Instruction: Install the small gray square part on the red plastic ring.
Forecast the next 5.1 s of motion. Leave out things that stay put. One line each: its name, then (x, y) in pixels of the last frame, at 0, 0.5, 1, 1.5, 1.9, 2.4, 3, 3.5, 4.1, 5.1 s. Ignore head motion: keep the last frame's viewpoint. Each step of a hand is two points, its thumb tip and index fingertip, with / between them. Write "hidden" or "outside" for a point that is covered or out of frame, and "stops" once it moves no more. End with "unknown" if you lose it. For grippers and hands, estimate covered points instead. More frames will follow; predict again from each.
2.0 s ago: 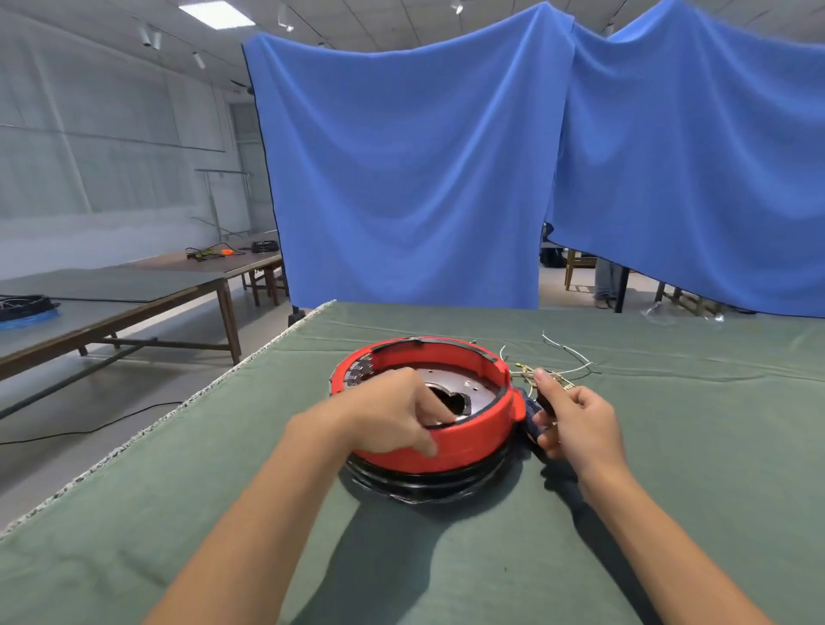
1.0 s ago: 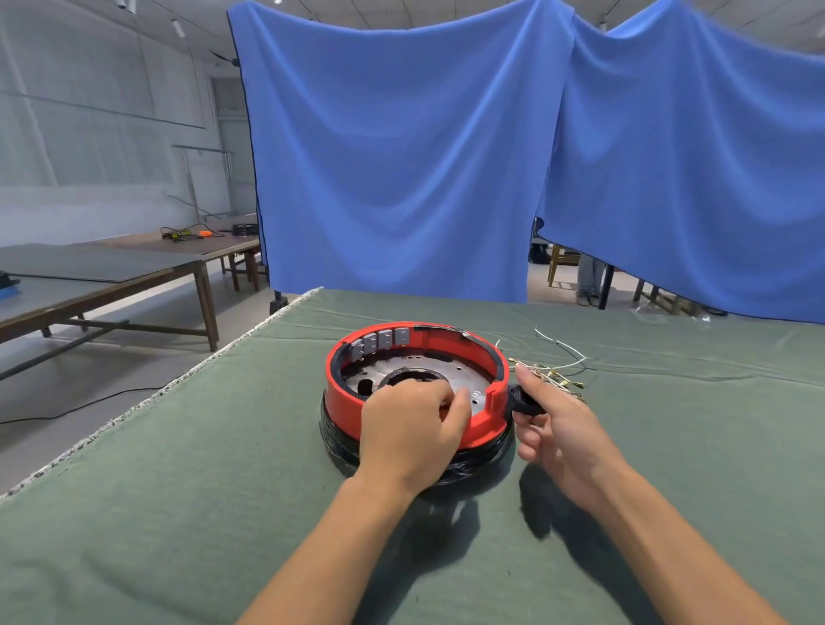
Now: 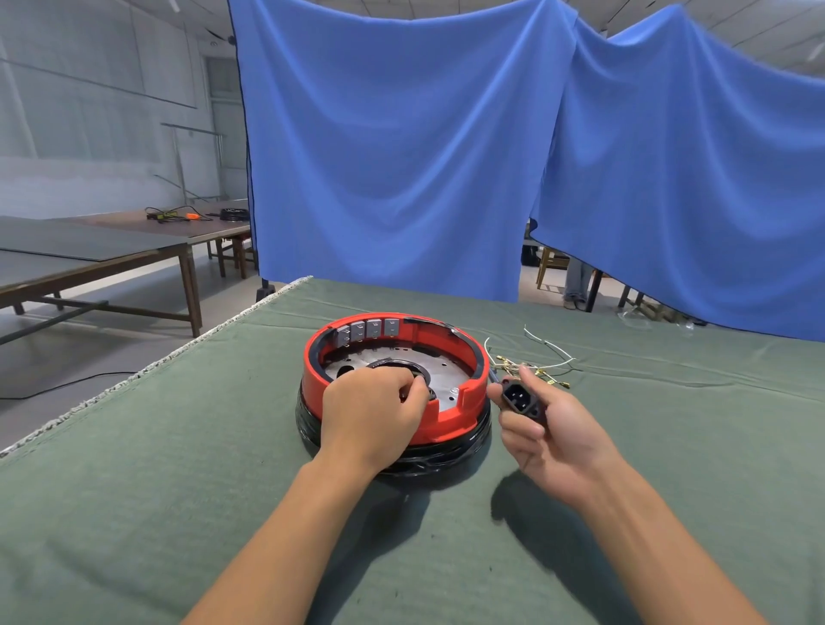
small dark square power socket: (522, 401) (520, 397) (480, 391) (471, 393) (480, 376) (461, 370) (466, 362) (462, 388) (440, 389) (421, 395)
left hand: (420, 371)/(396, 409) (419, 370)/(401, 408) (479, 396)/(474, 385) (473, 389)/(472, 379) (446, 376)/(455, 378) (478, 379)/(472, 369) (464, 380)/(473, 338) (425, 394)/(444, 387) (380, 388)/(414, 401) (413, 370)/(411, 394)
right hand: (512, 369)/(500, 387) (510, 374)/(496, 379) (480, 376)/(481, 377) (482, 386)/(474, 379) (490, 376)/(484, 366) (486, 391)/(474, 375) (467, 369)/(451, 372) (461, 400)/(466, 386) (443, 392)/(442, 371) (417, 400)/(409, 377)

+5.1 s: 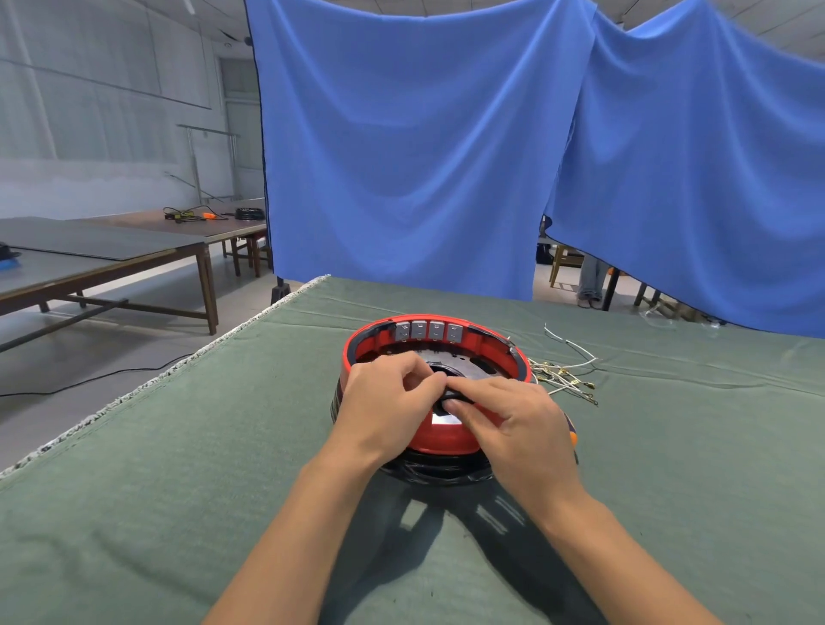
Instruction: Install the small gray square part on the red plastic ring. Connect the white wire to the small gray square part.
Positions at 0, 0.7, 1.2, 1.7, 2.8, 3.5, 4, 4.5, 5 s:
small dark square power socket: (451, 396) (457, 407) (447, 412) (449, 415) (466, 426) hidden hidden hidden hidden
white wire with brass terminals: (562, 366) (562, 366) (562, 366) (562, 366) (562, 366) (562, 366) (557, 366) (579, 349) (582, 336)
left hand: (444, 370)/(441, 394) (445, 370)/(454, 361) (430, 378)/(426, 405) (402, 358)/(406, 400) (451, 373)/(445, 396) (468, 366)/(458, 389) stops
right hand: (448, 400)/(439, 377) (465, 386)/(473, 408) (454, 391)/(475, 412) (427, 388)/(489, 399) (483, 386)/(488, 395) (552, 368)/(564, 374) (550, 376)/(555, 367) (560, 353)/(571, 346) (581, 323)/(580, 322)

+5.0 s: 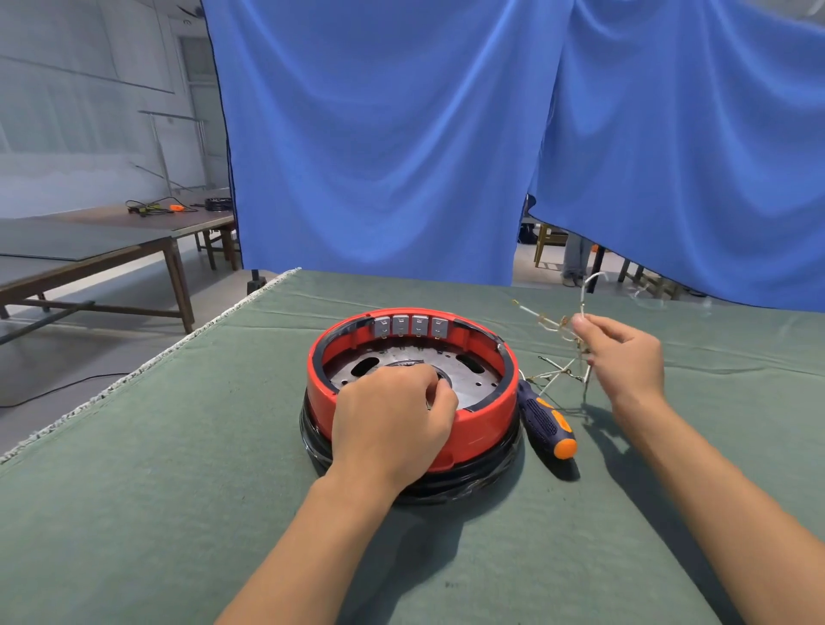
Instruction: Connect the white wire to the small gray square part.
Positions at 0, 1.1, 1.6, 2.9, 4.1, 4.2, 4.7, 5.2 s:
red plastic ring housing with black base: (412, 396) (423, 434) (450, 474) (466, 478) stops
small dark square power socket: hidden (487, 462) (562, 479) (556, 402) stops
white wire with brass terminals: (575, 332) (561, 345) (546, 360) (537, 327) (511, 345) (509, 343) (499, 346) (482, 332)
left hand: (444, 373)/(430, 400) (446, 349)/(420, 344) (359, 383)/(351, 375) (500, 339)/(506, 369) (425, 332)/(436, 334) (429, 335)/(440, 334) (427, 325)/(441, 333) (405, 325)/(425, 320)
right hand: (572, 314)/(571, 313) (561, 347)/(555, 342) (552, 352)/(540, 350) (529, 348)/(519, 328) (523, 366)/(522, 364) (522, 365)/(531, 371) (534, 359)/(541, 344) (556, 348)/(555, 351)

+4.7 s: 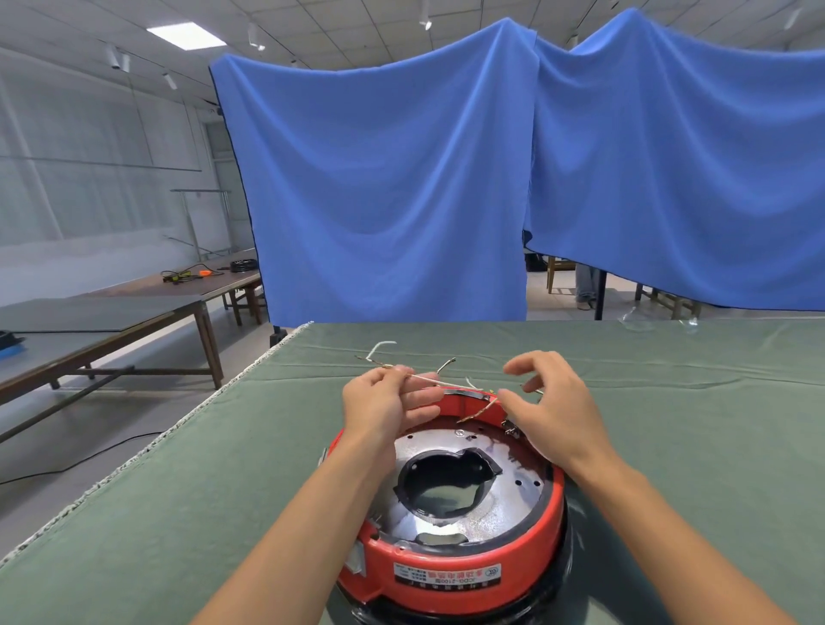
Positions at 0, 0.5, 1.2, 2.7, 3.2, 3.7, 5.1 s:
red plastic ring housing with black base: (447, 496) (447, 496) (447, 496) (447, 496) (447, 496) (449, 496) (462, 448)
small dark square power socket: (513, 425) (513, 425) hidden hidden hidden hidden (515, 365)
white wire with brass terminals: (447, 383) (438, 372) (452, 376) (411, 440) (415, 460) (420, 460) (376, 470)
left hand: (405, 368)/(415, 374) (387, 369)/(401, 364) (444, 359)/(460, 364) (377, 391)/(388, 400) (412, 409)/(419, 436) (347, 423)/(364, 411) (343, 418)/(330, 384)
right hand: (497, 389)/(500, 376) (519, 378)/(517, 381) (464, 373)/(473, 408) (460, 387)/(461, 389) (395, 397)/(395, 410) (398, 428)/(399, 441) (358, 428)/(360, 434)

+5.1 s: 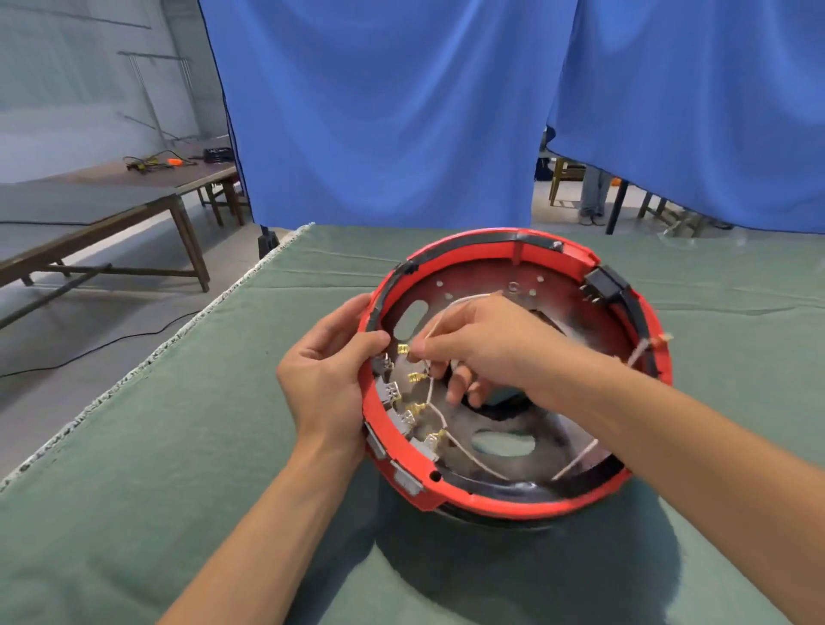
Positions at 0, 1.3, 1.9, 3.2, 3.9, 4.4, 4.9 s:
red plastic ring housing with black base: (513, 374) (510, 369) (517, 370) (493, 339) (498, 340) (506, 339) (506, 337)
small dark square power socket: (602, 285) (599, 277) (612, 282) (576, 243) (584, 242) (589, 245) (575, 239)
white wire with brass terminals: (431, 399) (416, 404) (420, 402) (412, 393) stops
left hand: (387, 339)/(373, 299) (376, 336)/(356, 289) (395, 310)/(394, 312) (357, 307)/(364, 305) (354, 298)/(365, 303) (362, 297)/(366, 303) (354, 305)/(368, 309)
right hand: (406, 352)/(411, 359) (383, 347)/(385, 369) (391, 353)/(388, 369) (378, 339)/(382, 352) (376, 334)/(377, 346) (373, 336)/(374, 342) (372, 343)/(378, 347)

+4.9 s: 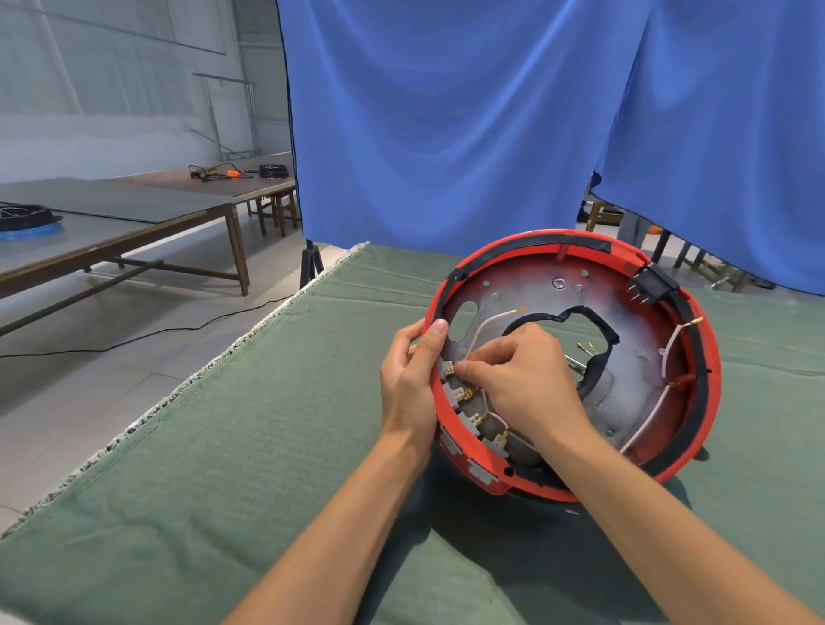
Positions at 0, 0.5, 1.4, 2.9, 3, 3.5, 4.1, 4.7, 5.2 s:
red plastic ring housing with black base: (571, 366) (590, 374) (568, 409) (586, 395) (583, 393) (577, 395) (577, 395) (571, 392) (571, 389)
small dark square power socket: (652, 283) (678, 289) (636, 342) (712, 325) (707, 325) (695, 324) (693, 330) (691, 326) (693, 322)
white wire with brass terminals: (485, 407) (497, 412) (511, 401) (495, 440) (496, 438) (494, 436) (498, 434) (498, 436) (492, 429)
left hand: (439, 321)/(444, 326) (455, 325)/(466, 332) (435, 336)/(450, 365) (447, 347)/(470, 371) (451, 348)/(473, 365) (440, 348)/(476, 365) (437, 335)/(469, 346) (431, 339)/(455, 350) (425, 343)/(448, 354)
right hand: (449, 357)/(454, 362) (462, 360)/(463, 369) (479, 371)/(484, 389) (476, 400)/(487, 419) (478, 399)/(490, 414) (479, 397)/(488, 409) (478, 392)/(491, 415) (478, 399)/(489, 415) (465, 402)/(481, 416)

